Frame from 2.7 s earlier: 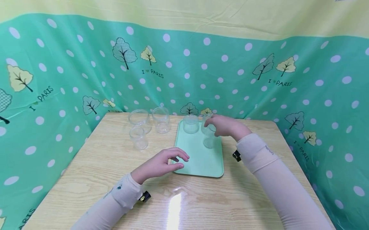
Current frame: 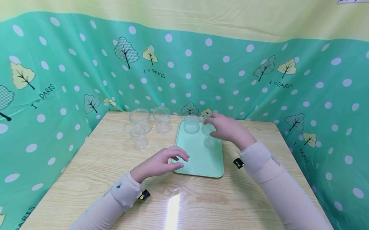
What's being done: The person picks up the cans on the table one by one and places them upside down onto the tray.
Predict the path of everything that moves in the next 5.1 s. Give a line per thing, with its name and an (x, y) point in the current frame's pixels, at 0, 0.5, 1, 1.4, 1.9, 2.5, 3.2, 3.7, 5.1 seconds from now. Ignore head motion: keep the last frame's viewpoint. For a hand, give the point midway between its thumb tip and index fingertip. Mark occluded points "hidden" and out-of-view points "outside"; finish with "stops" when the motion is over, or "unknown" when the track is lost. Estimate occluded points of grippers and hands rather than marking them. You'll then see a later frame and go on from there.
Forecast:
left hand: (184, 165) (184, 164) (183, 164) (183, 163) (183, 162) (182, 162) (178, 161) (168, 155) (140, 132)
right hand: (205, 130) (204, 131) (203, 133) (205, 137) (204, 142) (207, 143) (206, 144) (203, 146) (196, 157)

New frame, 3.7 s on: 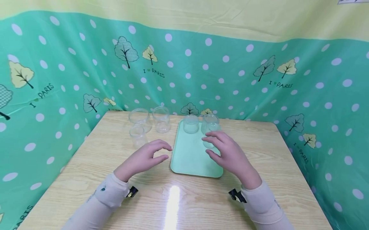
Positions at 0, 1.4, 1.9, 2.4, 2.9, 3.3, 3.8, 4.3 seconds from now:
small clear plastic can: (139, 137) (139, 137) (140, 138) (140, 137) (141, 136) (142, 135) (147, 132) (155, 128)
left hand: (167, 155) (140, 132) (140, 135) (139, 137) (139, 138) (138, 136) (141, 132) (146, 129)
right hand: (203, 146) (196, 157) (196, 157) (197, 158) (197, 158) (197, 158) (198, 156) (199, 155)

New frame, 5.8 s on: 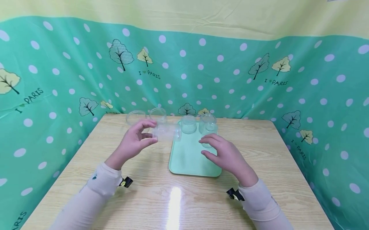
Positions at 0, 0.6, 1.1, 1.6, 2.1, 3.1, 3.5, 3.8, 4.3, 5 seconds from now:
small clear plastic can: (167, 132) (174, 138) (179, 142) (181, 145) (183, 145) stops
left hand: (153, 134) (159, 140) (164, 144) (166, 147) (168, 147) (168, 146) stops

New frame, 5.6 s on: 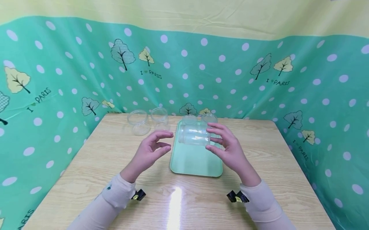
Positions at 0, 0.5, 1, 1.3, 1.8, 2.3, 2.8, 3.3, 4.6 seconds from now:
small clear plastic can: (194, 134) (194, 129) (191, 127) (189, 128) (187, 130) (186, 133) (186, 134) stops
left hand: (168, 143) (173, 152) (176, 157) (178, 159) (179, 163) stops
right hand: (205, 140) (205, 134) (197, 128) (194, 127) (188, 127) (185, 128) (185, 130) stops

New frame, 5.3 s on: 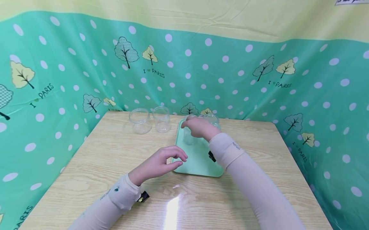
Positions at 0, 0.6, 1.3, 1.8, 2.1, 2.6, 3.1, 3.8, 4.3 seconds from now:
left hand: (182, 164) (182, 164) (182, 165) (181, 165) (182, 164) (181, 162) (179, 162) (175, 163) (173, 163)
right hand: (186, 129) (185, 130) (180, 128) (178, 127) (179, 129) (180, 134) (184, 143) (187, 150) (187, 155)

